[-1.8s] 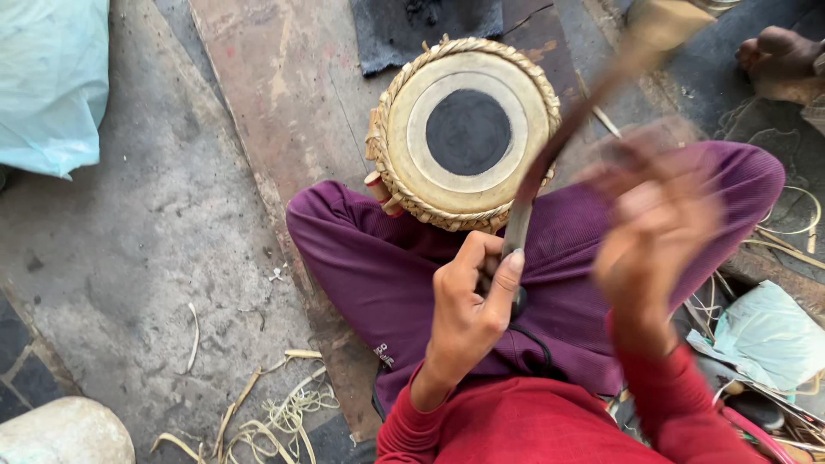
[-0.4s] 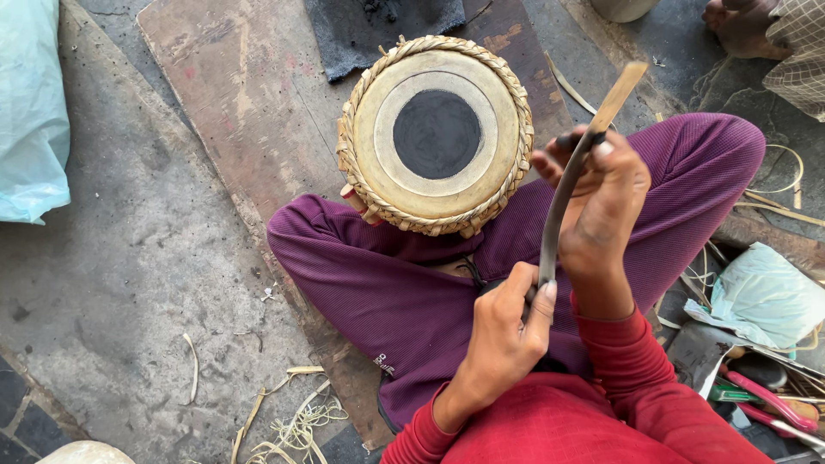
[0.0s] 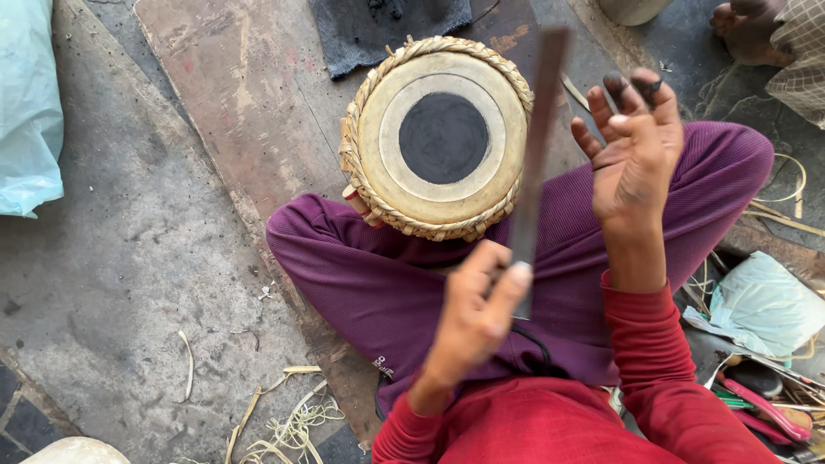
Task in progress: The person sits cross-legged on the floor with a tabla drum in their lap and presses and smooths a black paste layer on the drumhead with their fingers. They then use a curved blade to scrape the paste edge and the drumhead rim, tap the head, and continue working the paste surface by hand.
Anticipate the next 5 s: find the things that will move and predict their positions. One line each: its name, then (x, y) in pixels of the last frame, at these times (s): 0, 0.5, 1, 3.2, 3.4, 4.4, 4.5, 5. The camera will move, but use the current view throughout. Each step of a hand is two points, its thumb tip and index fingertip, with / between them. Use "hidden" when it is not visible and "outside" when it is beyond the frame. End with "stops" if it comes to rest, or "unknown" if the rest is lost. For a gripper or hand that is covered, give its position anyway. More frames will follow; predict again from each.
curved metal blade: (538, 168) (197, 37) (270, 45) (298, 42) (295, 43) (280, 44) (299, 47) (286, 74)
dark denim cloth: (389, 28) (389, 28) (389, 28) hidden outside (342, 14) stops
left hand: (517, 266)/(511, 274) (263, 92)/(270, 106) (308, 86)/(311, 99) (338, 95)/(344, 106) (337, 93)/(343, 104) (311, 95)/(306, 95) (320, 113)/(315, 115) (295, 44)/(278, 30)
right hand: (615, 129)/(629, 102) (623, 75)/(607, 91) outside unknown

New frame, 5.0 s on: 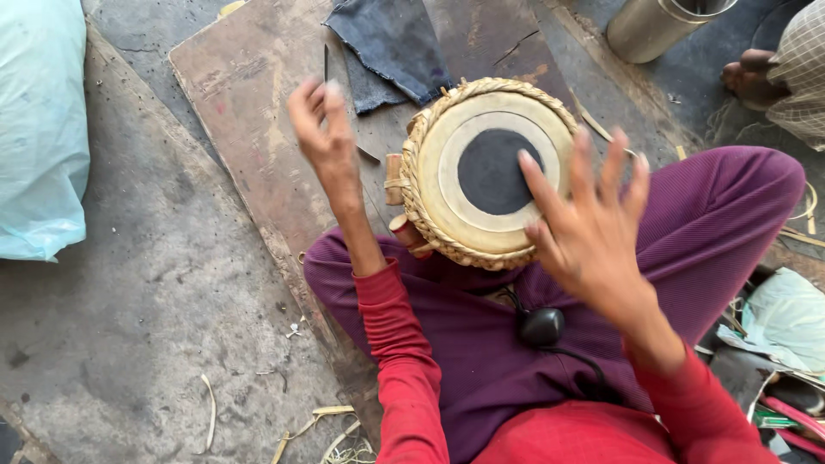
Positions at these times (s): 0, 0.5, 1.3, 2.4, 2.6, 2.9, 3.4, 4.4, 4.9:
left hand: (335, 85)/(316, 73) (449, 111)/(462, 84) (445, 114)/(451, 106) (444, 124)/(441, 96) (441, 120)/(442, 89) (436, 124)/(437, 95) (434, 149)/(419, 121) (448, 121)/(440, 93) (447, 122)/(443, 91)
right hand: (517, 217)/(518, 162) (511, 237)/(512, 179) (510, 241)/(517, 182) (510, 235)/(491, 181) (519, 199)/(517, 144) (484, 227)/(477, 178) (534, 168)/(539, 122) (533, 218)/(509, 171) (520, 195)/(507, 148)

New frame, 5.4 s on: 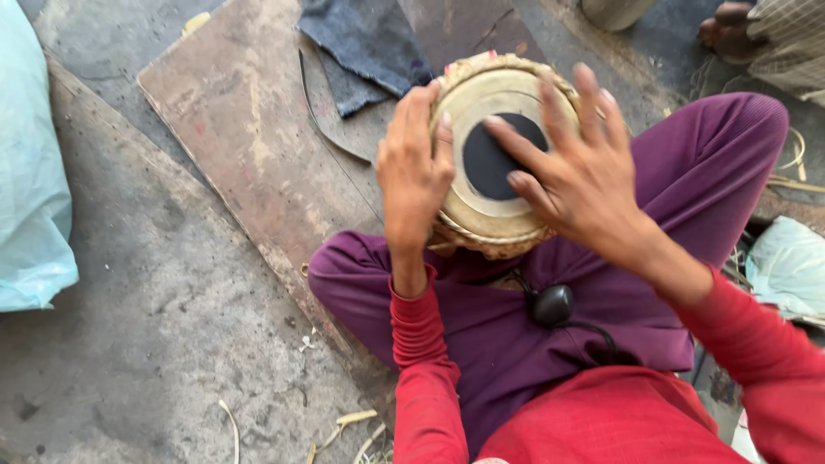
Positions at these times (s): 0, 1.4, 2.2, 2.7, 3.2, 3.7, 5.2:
left hand: (444, 116)/(436, 83) (443, 127)/(431, 95) (437, 129)/(423, 102) (438, 131)/(424, 103) (437, 128)/(423, 102) (440, 131)/(424, 103) (429, 147)/(410, 138)
right hand: (512, 188)/(496, 139) (521, 188)/(515, 135) (512, 211)/(507, 157) (529, 190)/(524, 137) (507, 216)/(495, 168) (530, 195)/(518, 148) (519, 213)/(513, 160)

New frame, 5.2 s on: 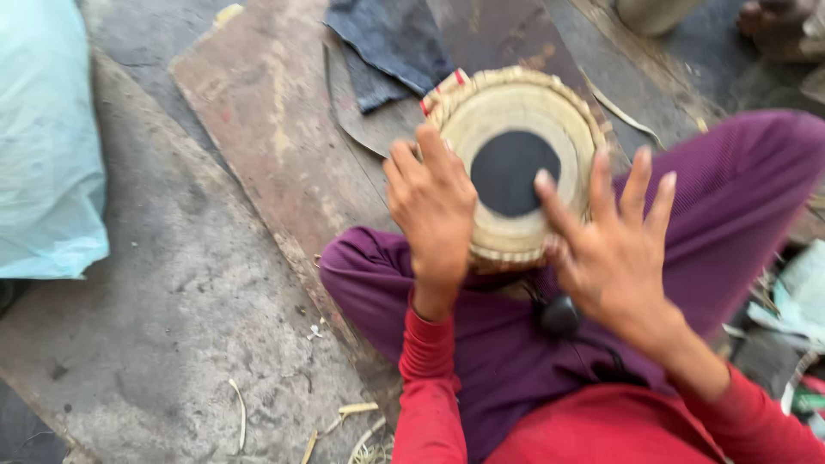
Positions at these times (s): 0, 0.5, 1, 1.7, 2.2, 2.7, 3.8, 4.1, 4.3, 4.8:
tabla drum: (514, 170) (507, 168) (498, 162) (438, 140) (439, 143) (434, 147) (444, 146) (428, 144) (435, 139) (471, 141)
left hand: (446, 149)/(427, 139) (424, 146)/(411, 150) (523, 152)/(469, 80) (458, 59)/outside (492, 74)/(473, 3) (562, 133)/(573, 75) (542, 145)/(544, 121) (507, 108)/(503, 86) (464, 83)/(454, 65) (369, 104)/(337, 68)
right hand: (533, 221)/(531, 167) (528, 234)/(514, 187) (580, 185)/(587, 103) (506, 157)/(515, 79) (551, 117)/(543, 124) (538, 148)/(562, 117) (558, 126)/(551, 96) (523, 128)/(528, 107) (533, 116)/(524, 103) (593, 89)/(578, 73)

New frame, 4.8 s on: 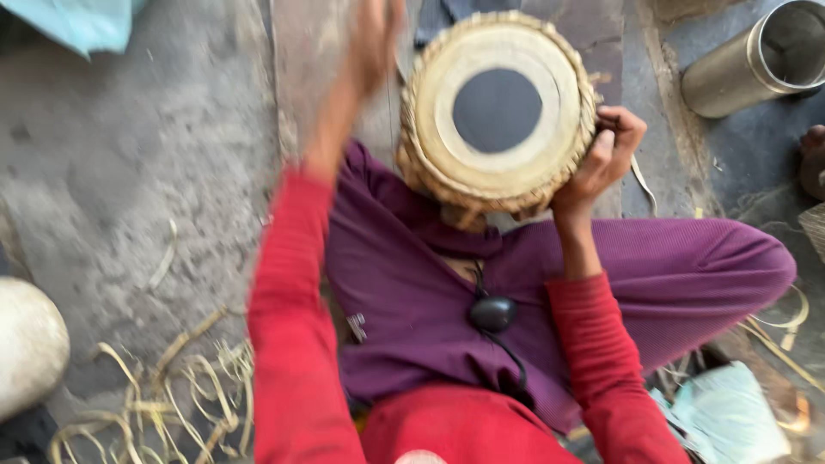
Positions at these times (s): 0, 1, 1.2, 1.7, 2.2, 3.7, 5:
tabla drum: (496, 113) (584, 138) (571, 144) (560, 171) (543, 173) (544, 167) (569, 176)
left hand: (425, 35)/outside (549, 171)/(527, 117) (534, 181)/(519, 133) (514, 228)/(490, 184) (505, 231)/(481, 190) (489, 220)/(461, 179) (543, 243)/(516, 215)
right hand: (623, 117)/(619, 98) (588, 112)/(613, 43) (551, 96)/(558, 29) (536, 167)/(557, 99) (559, 149)/(594, 87) (528, 276)/(609, 198) (570, 111)/(575, 40)

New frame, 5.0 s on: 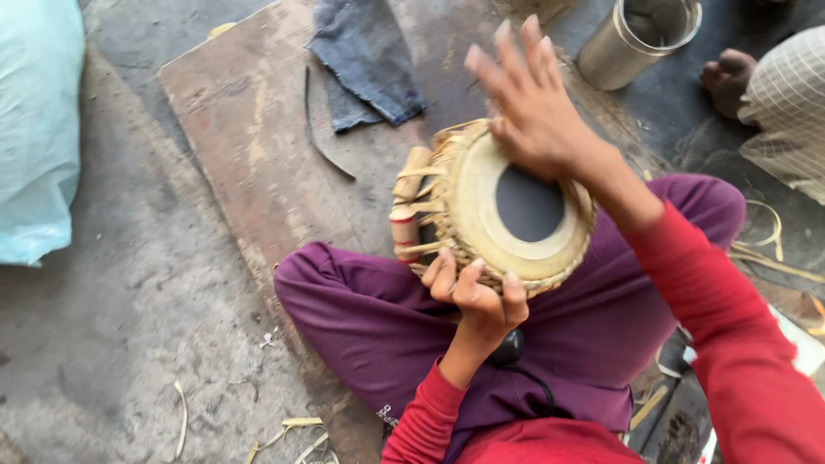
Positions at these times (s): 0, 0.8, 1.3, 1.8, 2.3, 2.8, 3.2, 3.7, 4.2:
tabla drum: (511, 206) (502, 209) (458, 202) (442, 203) (449, 196) stops
left hand: (515, 271)/(480, 260) (484, 270)/(447, 260) (409, 240)/(368, 213) (525, 173)/(545, 106) (499, 143)/(489, 92) (543, 182)/(557, 134) (582, 281)/(623, 211) (515, 201)/(525, 128) (486, 359)/(480, 352)
right hand: (487, 148)/(463, 92) (474, 130)/(460, 96) (537, 135)/(512, 87) (629, 147)/(598, 121) (565, 147)/(541, 139) (569, 150)/(547, 146) (565, 159)/(546, 153) (574, 163)/(553, 160) (567, 159)/(552, 156)

